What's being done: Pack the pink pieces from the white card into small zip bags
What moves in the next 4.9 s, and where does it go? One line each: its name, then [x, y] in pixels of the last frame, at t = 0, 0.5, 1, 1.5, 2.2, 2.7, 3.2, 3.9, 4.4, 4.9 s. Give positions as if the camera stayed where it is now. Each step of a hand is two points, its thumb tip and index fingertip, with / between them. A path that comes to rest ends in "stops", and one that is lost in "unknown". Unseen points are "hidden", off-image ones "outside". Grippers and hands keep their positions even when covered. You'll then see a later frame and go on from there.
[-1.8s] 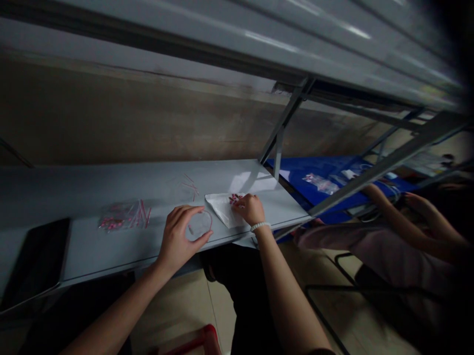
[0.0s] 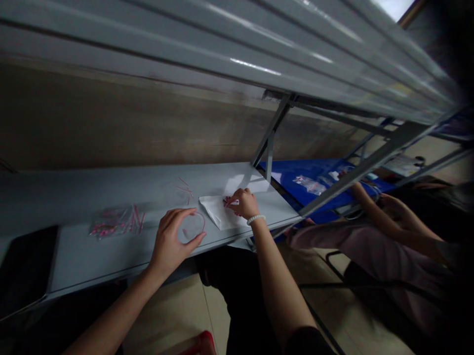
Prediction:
small pink piece: [226, 204] [212, 213] [197, 223] hidden hidden hidden hidden hidden hidden hidden
small pink piece: hidden hidden hidden hidden [224, 204] [223, 204] [207, 220] hidden hidden hidden
right hand: [229, 204]/[228, 204] [214, 211]/[212, 209] [197, 227]/[197, 222] [230, 198]/[228, 197] [225, 204]/[223, 203] [222, 202]/[222, 201] [205, 225]/[205, 218] [209, 214]/[208, 212] [222, 199]/[222, 199] [226, 203]/[224, 202]

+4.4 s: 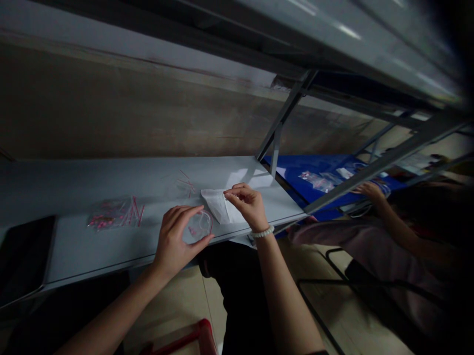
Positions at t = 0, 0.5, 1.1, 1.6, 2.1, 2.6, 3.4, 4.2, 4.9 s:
small clear zip bag with pink pieces: [199, 227] [197, 228] [194, 226] [186, 221] [186, 218] [179, 217] [171, 220] [172, 223] [165, 222]
small pink piece: hidden [227, 196] [205, 217] hidden hidden hidden hidden hidden hidden
left hand: [210, 230]/[206, 208] [208, 231]/[205, 209] [205, 227]/[201, 206] [195, 221]/[191, 202] [183, 213]/[181, 204] [167, 209]/[166, 210] [165, 213]/[164, 218] [167, 212]/[165, 219] [153, 207]/[153, 212]
right hand: [226, 194]/[225, 194] [229, 198]/[227, 197] [204, 221]/[203, 217] [194, 218]/[198, 211] [195, 215]/[197, 216] [187, 211]/[192, 213] [181, 224]/[172, 207] [176, 212]/[174, 217] [177, 207]/[174, 208]

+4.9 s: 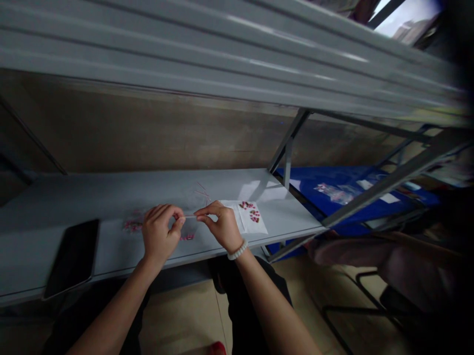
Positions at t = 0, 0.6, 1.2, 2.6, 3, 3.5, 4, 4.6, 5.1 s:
small clear zip bag with pink pieces: [189, 228] [187, 227] [181, 228] [147, 222] [151, 224] hidden hidden hidden hidden
left hand: [179, 214]/[179, 219] [178, 212]/[175, 218] [174, 213]/[178, 218] [148, 213]/[149, 215] [146, 214]/[150, 212] [191, 210]/[198, 203] [187, 230]/[197, 228] [190, 247]/[199, 242] [188, 250]/[196, 245]
right hand: [198, 215]/[196, 216] [192, 214]/[193, 219] [186, 217]/[185, 221] [156, 230]/[154, 224] [160, 233]/[160, 230] unknown

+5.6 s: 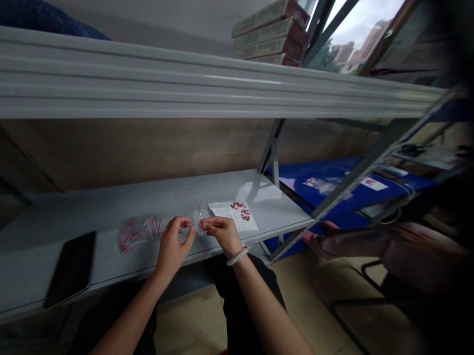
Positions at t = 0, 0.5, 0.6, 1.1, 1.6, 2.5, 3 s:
empty small clear zip bag: [198, 221] [204, 219] [204, 218] [204, 217] [196, 220] [199, 239] [195, 242]
left hand: [193, 228]/[191, 224] [204, 228]/[201, 233] [203, 230]/[202, 235] [198, 233]/[198, 237] [192, 231]/[191, 237] [201, 243]/[206, 221] [201, 246]/[203, 229]
right hand: [202, 225]/[203, 223] [202, 230]/[209, 227] [202, 230]/[208, 227] [204, 232]/[212, 231] [203, 229]/[196, 232] [206, 234]/[200, 233] [196, 245]/[197, 240]

